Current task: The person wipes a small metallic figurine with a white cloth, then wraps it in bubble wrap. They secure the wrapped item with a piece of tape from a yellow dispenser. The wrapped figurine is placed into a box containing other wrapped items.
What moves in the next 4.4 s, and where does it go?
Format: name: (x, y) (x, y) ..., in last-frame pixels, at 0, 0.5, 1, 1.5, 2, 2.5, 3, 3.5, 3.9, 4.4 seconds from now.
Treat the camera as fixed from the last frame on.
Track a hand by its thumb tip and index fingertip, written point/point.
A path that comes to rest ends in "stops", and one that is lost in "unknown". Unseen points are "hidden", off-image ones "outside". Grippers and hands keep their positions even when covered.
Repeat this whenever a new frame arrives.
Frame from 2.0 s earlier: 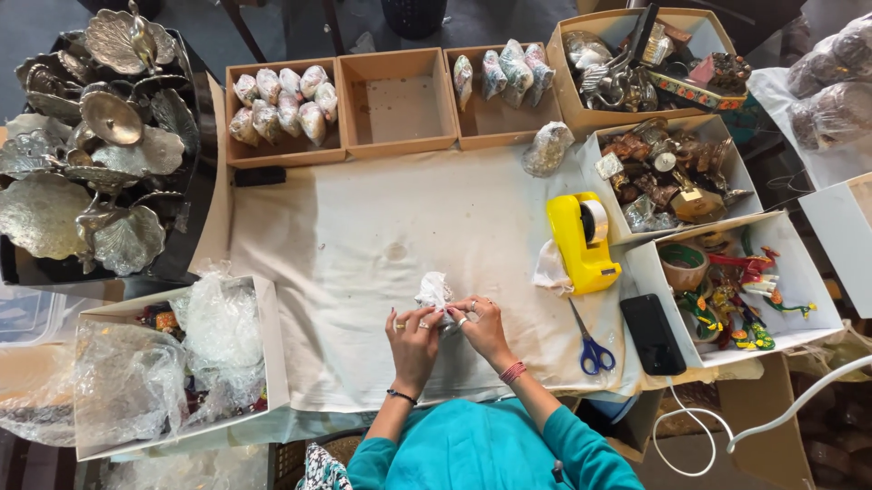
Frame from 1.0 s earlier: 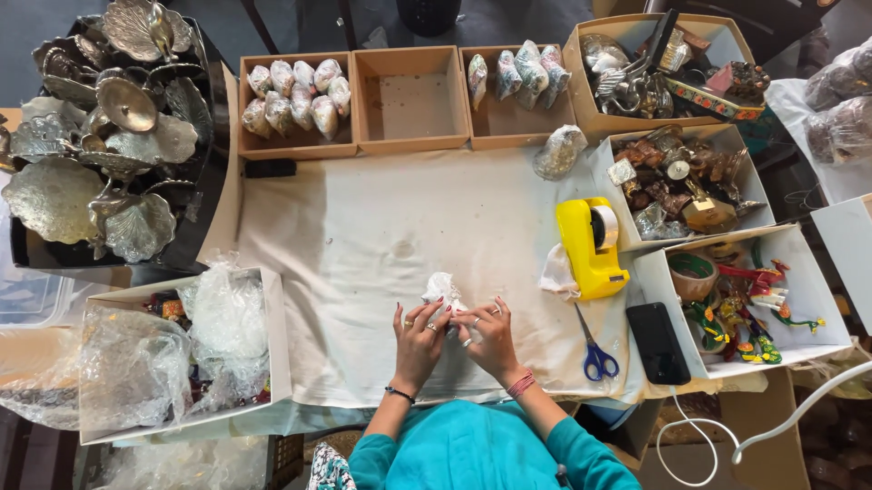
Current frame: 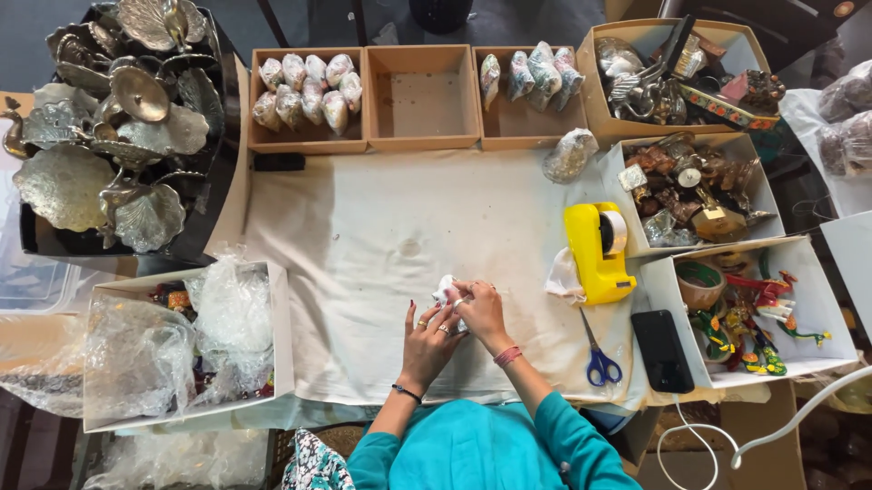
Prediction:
small figurine in white wrapping: (450, 298) (456, 302) (452, 299) (457, 305) (456, 303) (456, 303) (461, 314) stops
left hand: (463, 334)/(458, 314) (464, 335)/(458, 315) (465, 336)/(458, 314) (465, 340)/(456, 327) (466, 339)/(456, 327) (452, 320)/(446, 307) (464, 328)/(461, 304) stops
right hand: (457, 289)/(455, 282) (465, 289)/(465, 284) (455, 298)/(462, 292) (463, 298)/(466, 299) (469, 308)/(465, 300) (463, 323)/(459, 301) (483, 325)/(468, 305) (630, 293)/(639, 288) (621, 272)/(619, 272) (630, 266)/(629, 269)

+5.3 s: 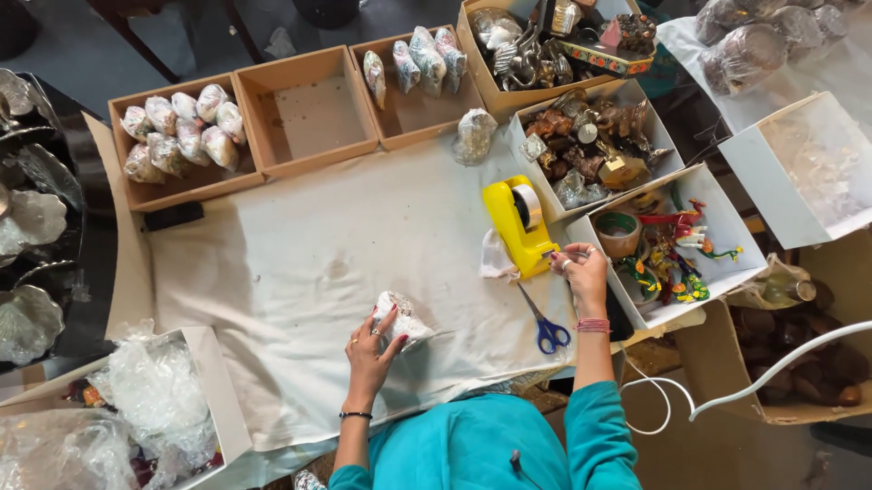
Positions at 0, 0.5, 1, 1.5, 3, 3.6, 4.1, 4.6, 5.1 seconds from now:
right hand: (557, 255)/(569, 247) (556, 262)/(568, 256) (551, 262)/(563, 257) (522, 272)/(527, 261) (419, 298)/(414, 287) (405, 301)/(400, 302) (401, 305)/(400, 307) (408, 307)/(417, 298) (407, 308)/(413, 301)

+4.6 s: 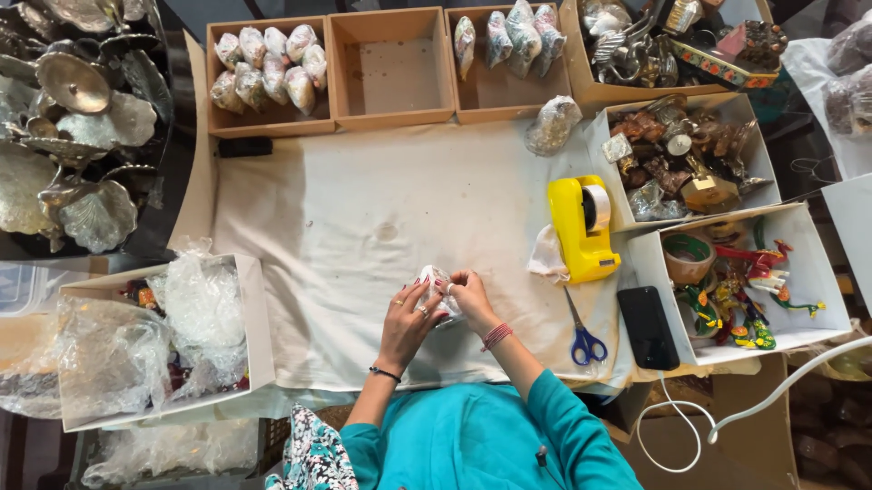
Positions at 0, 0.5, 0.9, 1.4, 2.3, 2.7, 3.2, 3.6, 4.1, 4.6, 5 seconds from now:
right hand: (443, 282)/(453, 275) (442, 283)/(449, 278) (445, 285)/(449, 279) (563, 266)/(559, 264) (617, 250)/(615, 251) (612, 267)/(620, 263) (606, 269)/(613, 268) (558, 283)/(559, 278) (450, 305)/(447, 295) stops

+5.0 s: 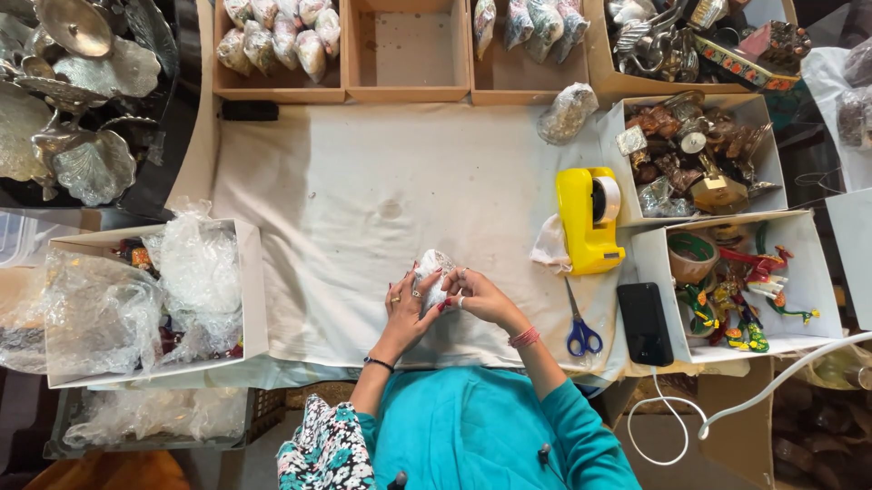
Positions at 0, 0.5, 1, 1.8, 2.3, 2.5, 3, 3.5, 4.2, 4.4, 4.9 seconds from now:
left hand: (441, 310)/(438, 276) (442, 314)/(437, 277) (445, 323)/(438, 277) (451, 320)/(440, 278) (450, 322)/(439, 279) (450, 321)/(439, 279) (450, 320)/(438, 278) (447, 324)/(438, 280) (430, 310)/(445, 299) stops
right hand: (451, 298)/(447, 287) (446, 297)/(445, 289) (443, 303)/(446, 296) (459, 306)/(472, 303) (451, 323)/(447, 296) (451, 318)/(444, 303) (455, 318)/(443, 296) (456, 316)/(446, 306) (456, 313)/(457, 288) stops

